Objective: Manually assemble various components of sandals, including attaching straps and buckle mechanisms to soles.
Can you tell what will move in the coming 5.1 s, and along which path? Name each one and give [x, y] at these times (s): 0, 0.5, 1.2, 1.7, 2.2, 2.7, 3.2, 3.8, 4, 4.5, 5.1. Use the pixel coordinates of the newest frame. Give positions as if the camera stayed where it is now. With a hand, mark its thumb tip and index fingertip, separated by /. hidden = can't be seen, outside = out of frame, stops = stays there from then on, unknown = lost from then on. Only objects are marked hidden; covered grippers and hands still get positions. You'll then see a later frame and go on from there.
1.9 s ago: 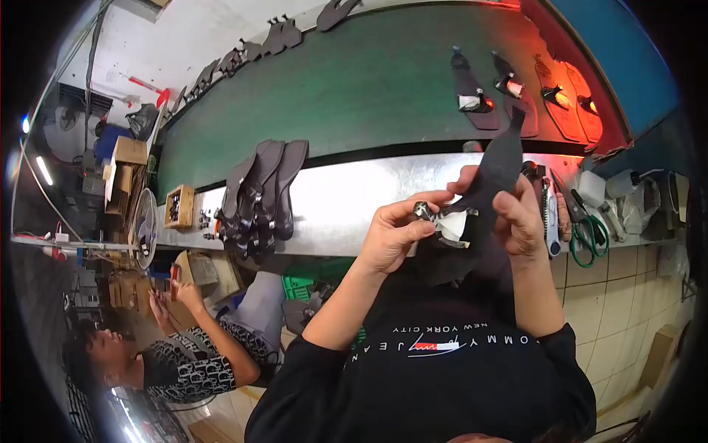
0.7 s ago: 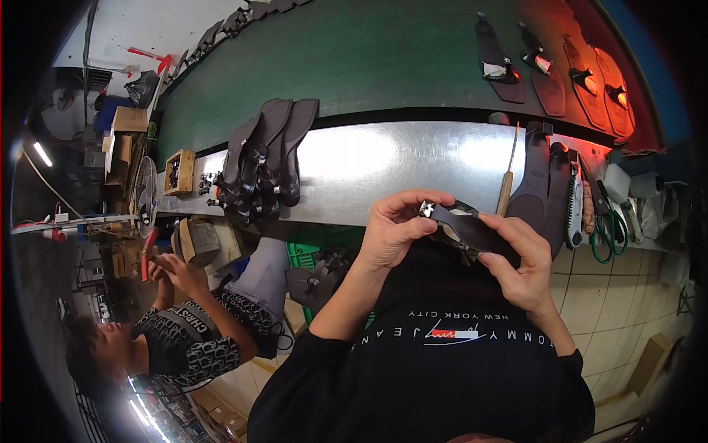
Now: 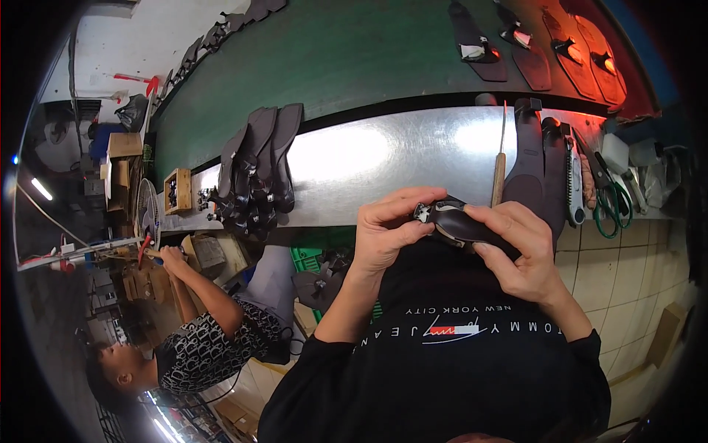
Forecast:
dark sandal sole: [478, 230] [471, 234] [472, 223] [468, 228] [469, 222] [451, 233] [452, 239] [451, 237] [451, 240] [425, 140] [417, 145]
black sandal heel: [438, 217] [442, 224] [449, 215] [439, 214] [439, 208] [431, 219] [429, 238] [426, 238] [425, 239] [358, 213] [387, 215]
wooden-handled awl: [500, 161] [500, 161] [500, 161] [500, 161] [500, 161] [500, 161] [500, 161] [500, 161] [500, 161] [500, 161] [436, 222]
left hand: [429, 229]/[432, 197] [421, 238]/[437, 211] [427, 223]/[448, 190] [431, 224]/[441, 189] [433, 218]/[440, 182] [419, 194]/[428, 170] [436, 230]/[448, 213] [439, 223]/[445, 217] [440, 225]/[444, 222] [352, 191]/[357, 174] [378, 181]/[390, 184]
right hand: [484, 245]/[475, 210] [477, 249]/[469, 216] [474, 232]/[468, 221] [469, 247]/[460, 229] [459, 244]/[463, 228] [457, 241]/[459, 223] [462, 237]/[474, 232] [457, 233]/[468, 225] [457, 233]/[463, 224] [502, 143]/[507, 113] [443, 227]/[427, 191]

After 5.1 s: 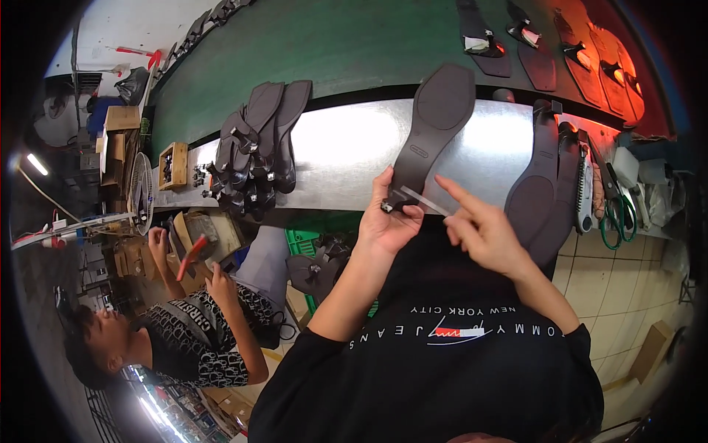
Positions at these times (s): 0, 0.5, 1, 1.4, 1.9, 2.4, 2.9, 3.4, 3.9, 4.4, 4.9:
dark sandal sole: [431, 133] [459, 137] [484, 143] [478, 144] [494, 173] [345, 137] [381, 135] [424, 145] [394, 138] [232, 131] [262, 108]
black sandal heel: [394, 203] [413, 214] [419, 199] [405, 198] [402, 203] [417, 211] [420, 208] [433, 212] [402, 189] [218, 162] [245, 133]
wooden-handled awl: [445, 214] [452, 199] [440, 212] [448, 215] [435, 226] [440, 211] [428, 244] [446, 201] [457, 193] [495, 148] [527, 155]
left hand: [387, 166]/[399, 170] [409, 171]/[419, 184] [379, 160]/[420, 176] [351, 165]/[409, 180] [340, 170]/[411, 187] [362, 162]/[410, 170] [352, 156]/[418, 171] [426, 173]/[443, 177] [398, 158]/[404, 149] [219, 161]/[202, 161] [432, 56]/[405, 32]
right hand: [454, 220]/[440, 181] [456, 206]/[442, 188] [441, 217]/[432, 188] [454, 222]/[441, 213] [443, 234]/[444, 226] [448, 220]/[451, 218] [435, 252]/[438, 250] [433, 234]/[428, 187] [448, 201]/[435, 173] [500, 165]/[492, 141] [522, 144]/[523, 122]

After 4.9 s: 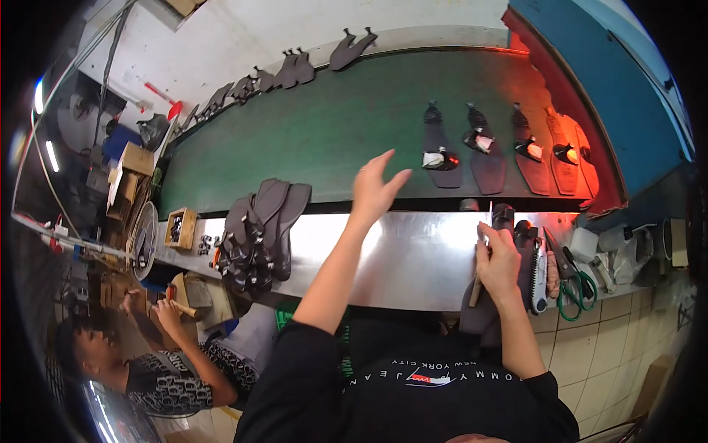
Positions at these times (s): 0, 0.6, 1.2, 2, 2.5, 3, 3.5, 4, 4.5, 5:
dark sandal sole: [439, 146] [439, 142] [472, 264] [441, 309] [436, 312] [430, 323] [440, 310] [436, 310] [436, 312] [428, 313]
black sandal heel: [438, 161] [419, 142] [414, 277] [408, 299] [405, 302] [409, 315] [415, 302] [415, 300] [411, 299] [401, 304]
wooden-handled awl: [483, 255] [469, 272] [473, 260] stops
left hand: [409, 173]/[389, 150] [438, 145]/[420, 132] [400, 275]/[409, 256] [398, 303]/[403, 279] [400, 309]/[407, 284] [391, 322]/[408, 305] [400, 307]/[417, 280] [405, 310]/[418, 281] [405, 309]/[416, 281] [392, 293]/[406, 267]
right hand: [482, 245]/[483, 225] [486, 239]/[484, 231] [456, 300]/[485, 277] [444, 327]/[442, 297] [442, 329]/[436, 300] [438, 336]/[432, 310] [440, 319]/[437, 296] [437, 320]/[430, 311] [432, 332]/[431, 315] [428, 330]/[427, 320]

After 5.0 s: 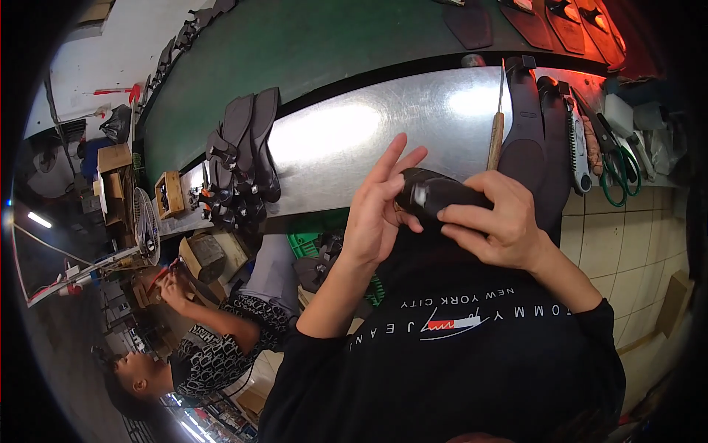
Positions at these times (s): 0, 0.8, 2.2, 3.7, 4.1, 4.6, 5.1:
dark sandal sole: [454, 199] [445, 215] [410, 112] [491, 142] [479, 138] [393, 101] [407, 106]
black sandal heel: [416, 193] [417, 218] [382, 197] [395, 189] [385, 186] [402, 192] [402, 196]
wooden-handled awl: [498, 120] [498, 120] [467, 178] [431, 202] [404, 253] [411, 199] [411, 206]
left hand: [400, 181]/[411, 143] [427, 201]/[433, 195] [360, 165]/[379, 161] [321, 173]/[393, 174] [305, 166]/[380, 170] [345, 152]/[403, 151] [358, 139]/[406, 148]
right hand: [457, 224]/[454, 209] [451, 215]/[464, 207] [468, 175]/[446, 150] [450, 202]/[436, 196] [430, 239]/[422, 237] [432, 200]/[434, 199] [435, 208]/[433, 209]

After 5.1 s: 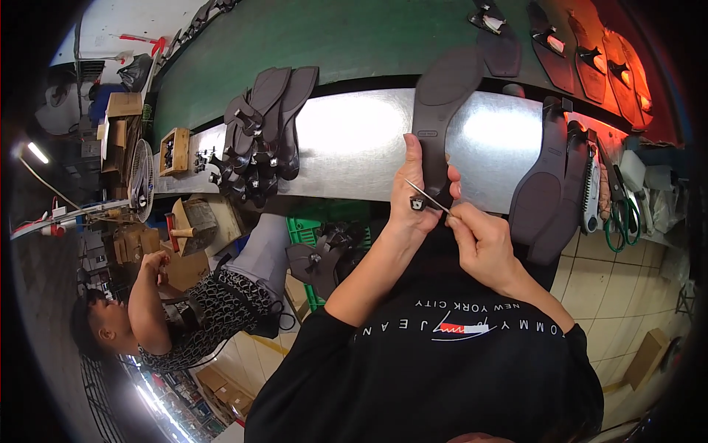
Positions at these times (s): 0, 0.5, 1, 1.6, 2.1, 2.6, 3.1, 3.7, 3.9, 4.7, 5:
dark sandal sole: [439, 116] [462, 134] [461, 131] [237, 115] stops
black sandal heel: [423, 200] [444, 199] [439, 190] [249, 116] stops
dark sandal sole: [496, 35] [496, 35] [496, 35] [496, 35] [496, 35] [496, 35] [516, 73] [490, 127] [483, 124] [509, 178] [496, 209]
black sandal heel: [488, 21] [488, 21] [488, 21] [488, 21] [488, 21] [505, 36] [519, 94] [487, 179] [495, 178] [451, 191] [438, 196]
wooden-handled awl: [446, 210] [454, 188] [453, 204] [525, 137] [556, 136] [536, 151] stops
left hand: [398, 135]/[439, 155] [442, 159]/[455, 178] [435, 152]/[443, 146] [189, 147]/[181, 142] [471, 17]/outside [497, 49]/[486, 33] [488, 113]/[498, 97] [466, 200]/[473, 178] [476, 197]/[479, 172] [433, 189]/[437, 162] [426, 196]/[427, 167]
right hand: [456, 218]/[454, 219] [444, 222]/[443, 167] [450, 201]/[440, 175] [532, 147]/[521, 133] [534, 137]/[537, 103] [529, 136]/[526, 119] [549, 134]/[540, 131] [509, 154]/[500, 160] [521, 149]/[507, 154] [511, 225]/[528, 204] [495, 240]/[496, 188]

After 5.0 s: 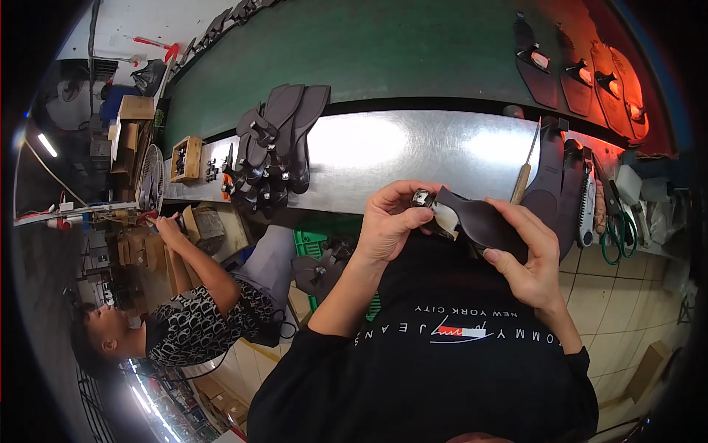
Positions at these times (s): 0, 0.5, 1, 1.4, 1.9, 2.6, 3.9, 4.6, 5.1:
dark sandal sole: [492, 225] [482, 230] [481, 230] [477, 232] [472, 240] [475, 226] [476, 229] [462, 234] [461, 246]
black sandal heel: [438, 213] [440, 215] [441, 215] [446, 213] [445, 222] [454, 213] [454, 213] [445, 227] [444, 240]
left hand: [428, 213]/[429, 186] [429, 220]/[430, 194] [428, 222]/[432, 194] [433, 228]/[440, 201] [427, 234]/[442, 213] [431, 222]/[453, 190] [446, 219]/[459, 192] [437, 210]/[455, 198] [440, 223]/[460, 219]
right hand: [491, 253]/[491, 205] [490, 251]/[485, 214] [489, 249]/[483, 213] [488, 248]/[484, 213] [480, 255]/[477, 216] [481, 234]/[477, 217] [466, 247]/[470, 233] [479, 233]/[485, 222] [472, 240]/[481, 240]

